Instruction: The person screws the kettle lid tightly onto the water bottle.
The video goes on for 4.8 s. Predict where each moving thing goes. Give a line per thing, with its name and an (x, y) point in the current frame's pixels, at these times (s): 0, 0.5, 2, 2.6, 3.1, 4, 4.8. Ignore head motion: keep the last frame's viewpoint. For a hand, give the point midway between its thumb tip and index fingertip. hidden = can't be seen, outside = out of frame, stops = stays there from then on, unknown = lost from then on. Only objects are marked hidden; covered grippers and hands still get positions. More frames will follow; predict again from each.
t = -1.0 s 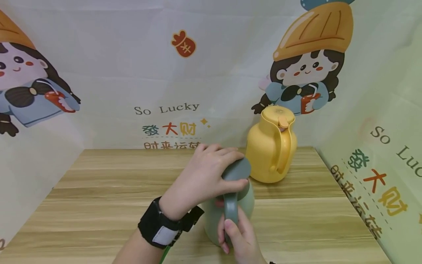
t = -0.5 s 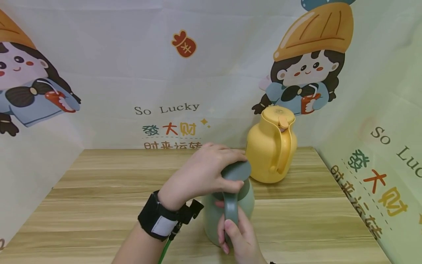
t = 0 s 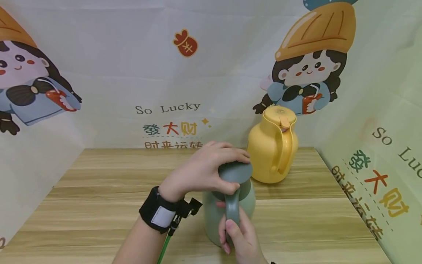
left hand: (237, 171) (237, 171) (240, 170) (242, 157) (237, 156) (240, 162) (244, 162)
right hand: (217, 205) (218, 205) (217, 206) (218, 206) (220, 214) (217, 207) (218, 206)

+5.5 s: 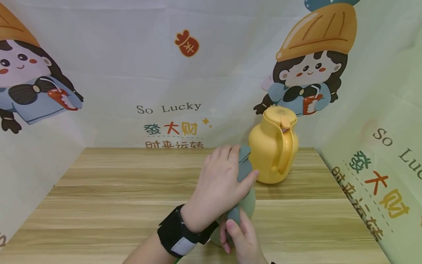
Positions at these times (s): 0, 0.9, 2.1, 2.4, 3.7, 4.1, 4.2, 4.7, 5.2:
left hand: (240, 158) (242, 162) (242, 168) (245, 165) (255, 168) (252, 176) (250, 179) (253, 177) (249, 162)

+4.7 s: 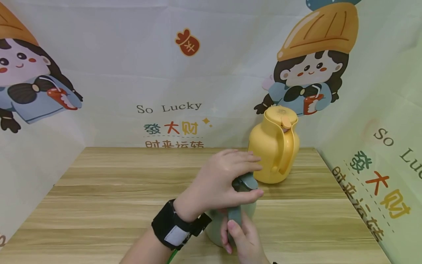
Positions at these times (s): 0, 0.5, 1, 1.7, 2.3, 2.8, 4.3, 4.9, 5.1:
left hand: (254, 177) (250, 162) (247, 168) (243, 169) (242, 172) (240, 173) (197, 167) (201, 183) (201, 183)

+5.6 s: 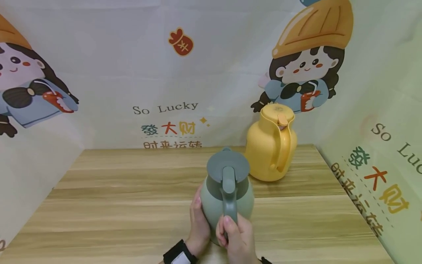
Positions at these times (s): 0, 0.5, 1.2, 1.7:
gray-green kettle lid: (228, 166) (227, 144) (223, 102) (225, 107)
green kettle with handle: (227, 204) (226, 181) (223, 139) (225, 143)
left hand: (200, 184) (200, 165) (200, 130) (204, 134)
right hand: (219, 219) (218, 197) (214, 146) (216, 142)

